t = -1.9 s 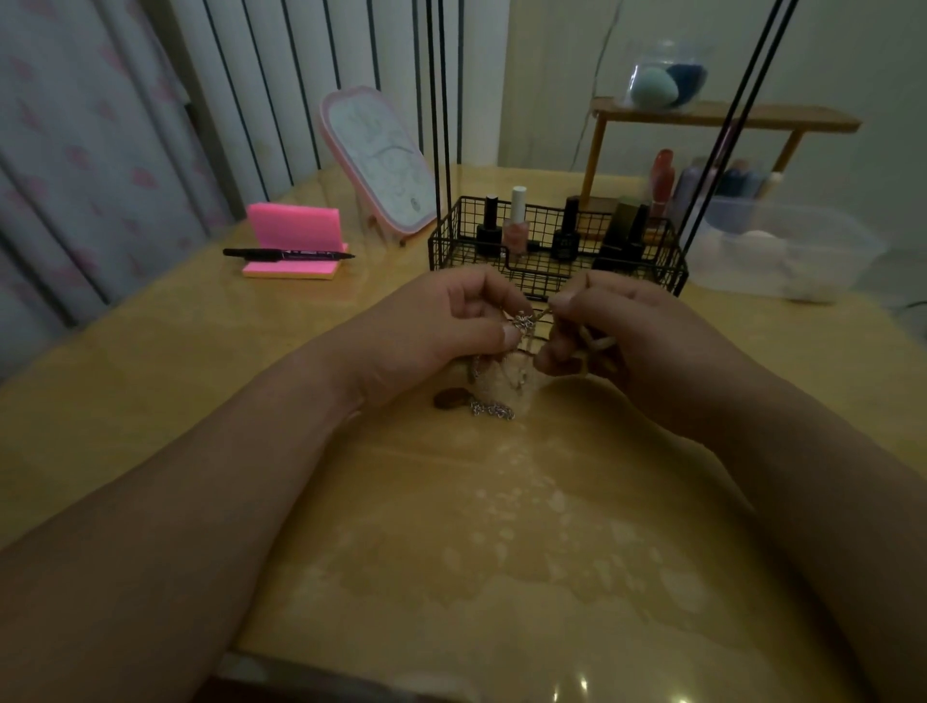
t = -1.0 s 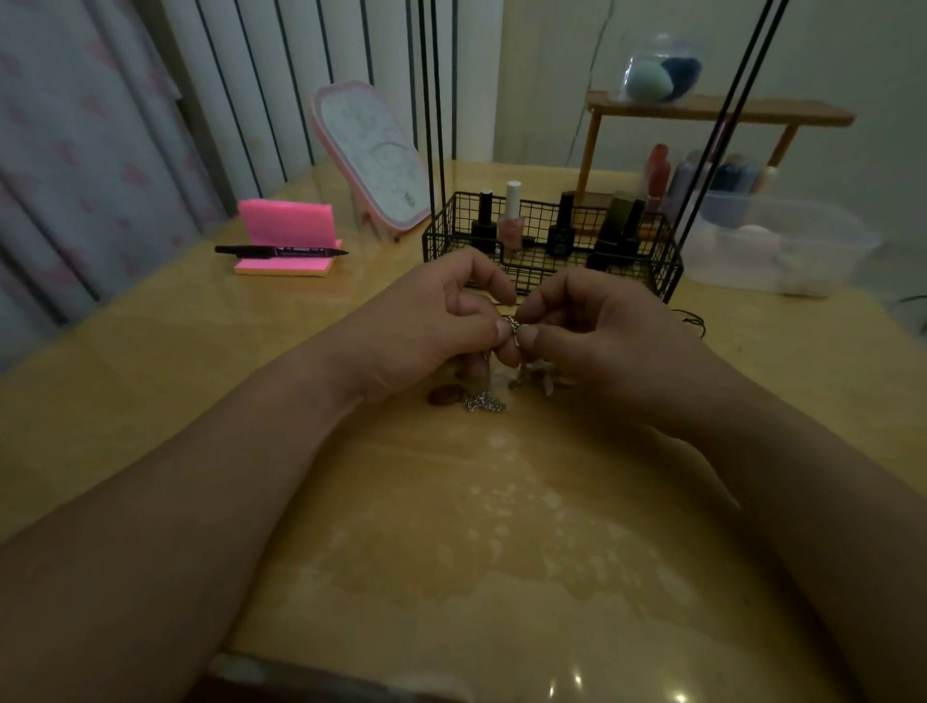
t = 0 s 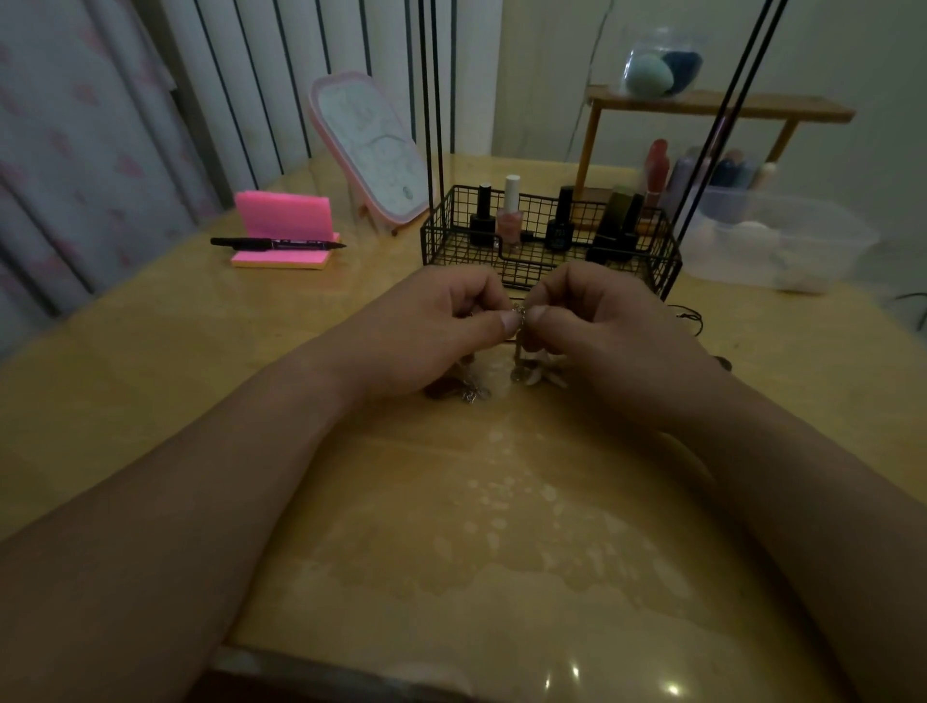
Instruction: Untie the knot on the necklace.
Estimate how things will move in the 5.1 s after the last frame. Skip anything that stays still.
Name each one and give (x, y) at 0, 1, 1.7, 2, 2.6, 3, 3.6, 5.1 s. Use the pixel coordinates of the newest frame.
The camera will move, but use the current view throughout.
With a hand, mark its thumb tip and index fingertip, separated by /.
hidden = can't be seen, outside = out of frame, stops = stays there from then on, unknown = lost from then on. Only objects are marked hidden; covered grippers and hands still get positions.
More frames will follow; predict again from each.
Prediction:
left hand: (508, 321)/(500, 334) (509, 327)/(504, 329) (498, 309)/(492, 321) (497, 314)/(496, 326) (499, 320)/(483, 330) (502, 318)/(510, 317) (502, 320)/(509, 323) (497, 315)/(498, 295)
right hand: (528, 312)/(524, 311) (523, 322)/(519, 323) (535, 304)/(543, 293) (515, 321)/(520, 317) (530, 319)/(531, 323) (529, 310)/(529, 318) (530, 312)/(527, 317) (510, 321)/(518, 310)

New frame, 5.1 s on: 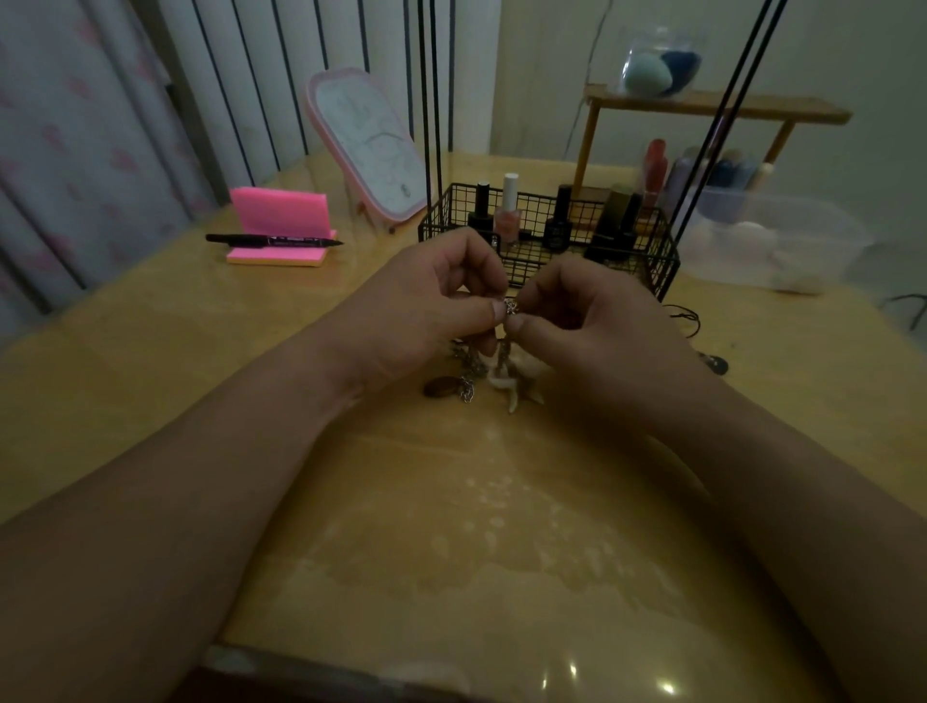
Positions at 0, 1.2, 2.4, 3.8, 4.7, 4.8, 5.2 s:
tangled chain necklace with starfish and brown pendants: (501, 349) (507, 328) (509, 349) (505, 330) (508, 354) (508, 354) (514, 348)
left hand: (495, 314)/(496, 293) (497, 320)/(502, 310) (507, 318)/(514, 304) (500, 290)/(509, 295) (509, 340)/(502, 348) (509, 339)/(502, 347) (504, 323)/(520, 329)
right hand: (507, 319)/(516, 308) (540, 323)/(528, 290) (519, 316)/(521, 331) (515, 334)/(507, 291) (522, 320)/(521, 335) (520, 322)/(520, 340) (528, 320)/(532, 337)

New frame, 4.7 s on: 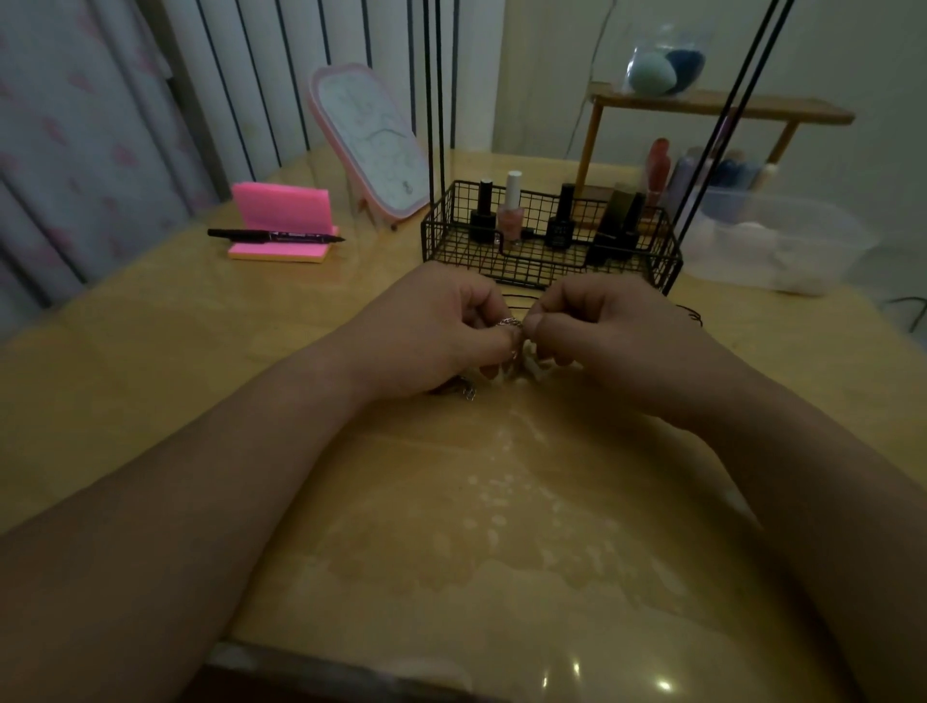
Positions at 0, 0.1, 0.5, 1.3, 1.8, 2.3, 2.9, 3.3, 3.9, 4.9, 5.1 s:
tangled chain necklace with starfish and brown pendants: (511, 352) (511, 353) (517, 346) (517, 348) (515, 329) (526, 344) (523, 337) (514, 340) (508, 331) (496, 329) (496, 330)
left hand: (512, 338)/(505, 346) (513, 337)/(505, 345) (508, 321)/(523, 328) (516, 326)/(515, 325) (499, 309)/(521, 298) (504, 327)/(510, 318) (500, 332)/(501, 317) (510, 304)/(506, 312) (498, 315)/(520, 298) (500, 306)/(504, 299) (503, 304)/(499, 309)
right hand: (526, 319)/(525, 333) (524, 320)/(523, 338) (531, 319)/(535, 335) (536, 319)/(540, 336) (534, 308)/(535, 330) (539, 298)/(538, 309) (552, 295)/(545, 297) (535, 298)/(534, 309) (564, 293)/(562, 296) (522, 316)/(521, 304) (524, 312)/(526, 309)

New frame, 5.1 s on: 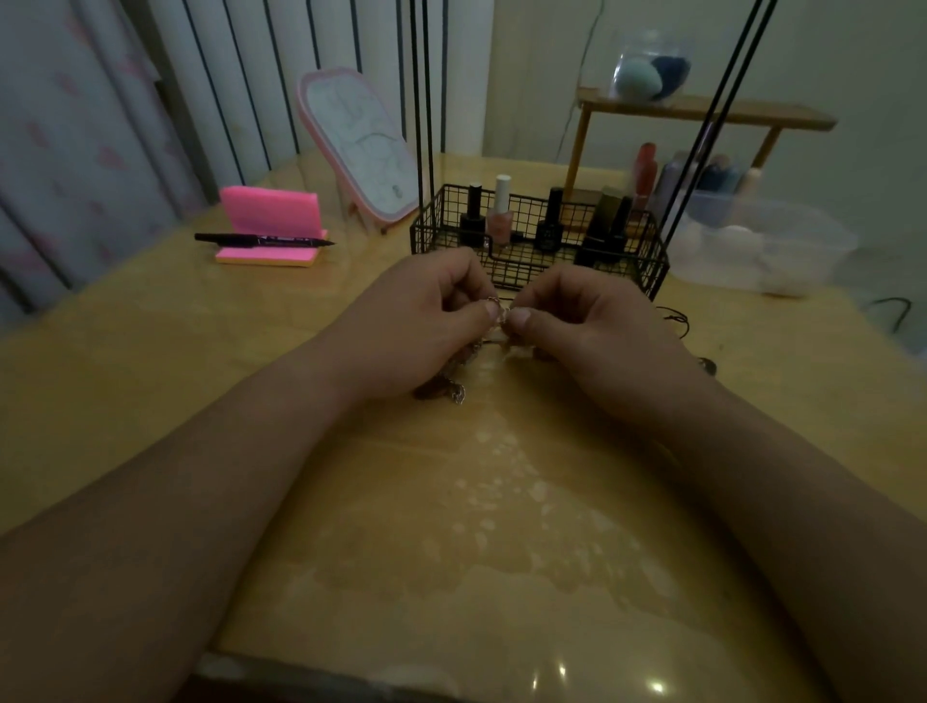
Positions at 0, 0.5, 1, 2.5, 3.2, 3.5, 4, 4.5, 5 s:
tangled chain necklace with starfish and brown pendants: (485, 333) (486, 327) (501, 338) (497, 338) (494, 321) (491, 319) (509, 327) (511, 333) (488, 337)
left hand: (492, 308)/(488, 313) (484, 286)/(484, 292) (484, 309)/(488, 315) (486, 289)/(496, 285) (469, 266)/(478, 256) (467, 266)/(474, 252) (498, 303)/(501, 292) (505, 291)/(510, 298) (488, 276)/(500, 290)
right hand: (512, 316)/(515, 313) (537, 301)/(528, 323) (542, 306)/(531, 300) (521, 327)/(517, 297) (524, 315)/(512, 292) (521, 296)/(515, 296) (538, 268)/(536, 293) (533, 292)/(536, 308) (546, 293)/(524, 274)

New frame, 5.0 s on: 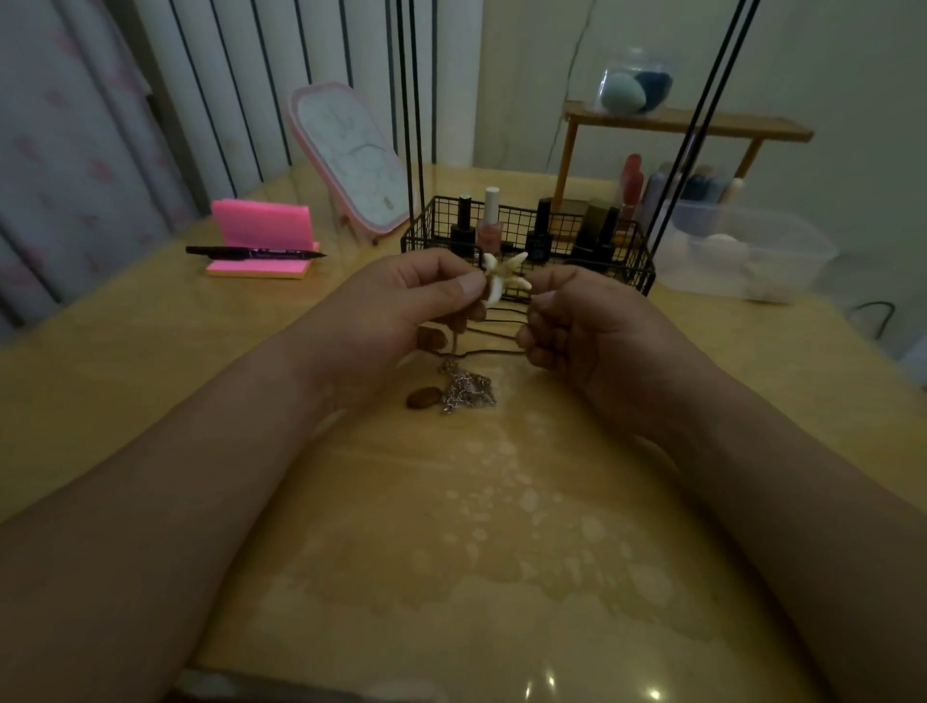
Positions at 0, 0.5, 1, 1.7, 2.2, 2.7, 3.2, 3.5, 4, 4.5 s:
tangled chain necklace with starfish and brown pendants: (478, 348) (476, 360) (449, 324) (514, 326) (522, 349) (529, 332) (511, 327) (515, 349) (498, 352) (501, 339)
left hand: (477, 288)/(490, 301) (486, 284)/(498, 308) (426, 196)/(448, 202) (492, 301)/(509, 290) (499, 333)/(513, 326) (505, 338)/(503, 332) (489, 330)/(486, 325) (456, 352)/(489, 301) (480, 334)/(483, 335) (473, 337)/(488, 314)
right hand: (535, 304)/(513, 285) (531, 268)/(503, 295) (476, 351)/(463, 358) (535, 291)/(521, 306) (542, 280)/(536, 299) (565, 247)/(547, 262) (552, 268)/(569, 278) (566, 266)/(584, 276) (527, 286)/(523, 314) (510, 334)/(509, 340)

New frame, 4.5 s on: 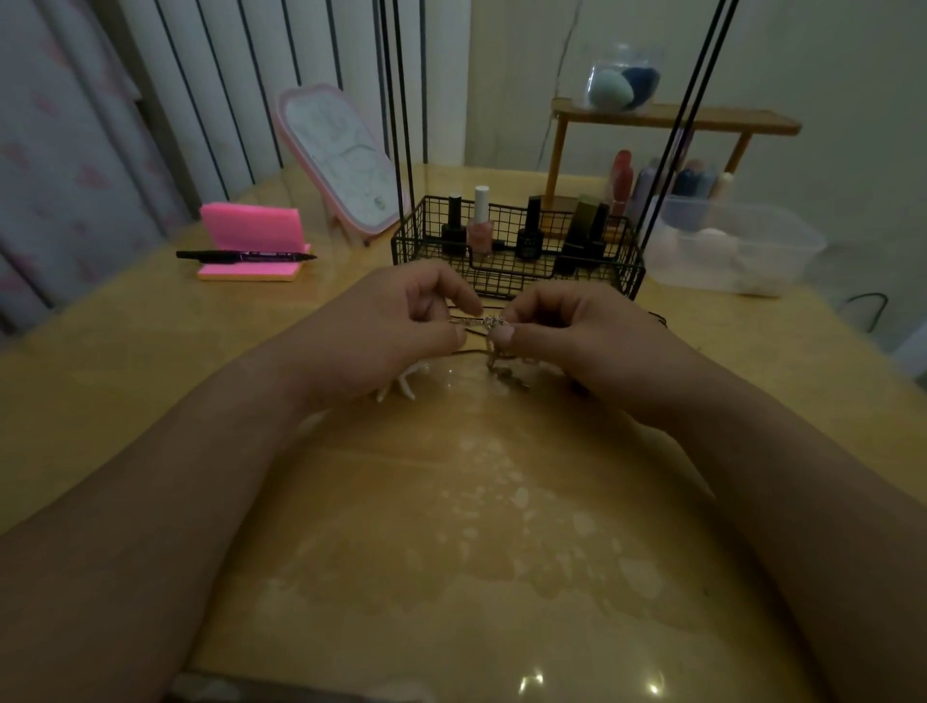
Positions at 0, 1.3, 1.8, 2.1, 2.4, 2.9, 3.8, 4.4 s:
tangled chain necklace with starfish and brown pendants: (490, 336) (484, 321) (487, 324) (483, 311) (490, 314) (500, 336) (486, 338) (479, 344)
left hand: (462, 335)/(477, 312) (477, 312)/(480, 296) (467, 299)/(466, 304) (450, 282)/(453, 292) (457, 289)/(466, 299) (496, 327)/(492, 328) (467, 337)/(467, 323) (462, 322)/(479, 324)
right hand: (498, 332)/(498, 338) (496, 310)/(481, 347) (509, 330)/(489, 324) (528, 309)/(509, 300) (523, 303)/(514, 319) (518, 301)/(512, 323) (553, 256)/(579, 309) (504, 352)/(483, 312)

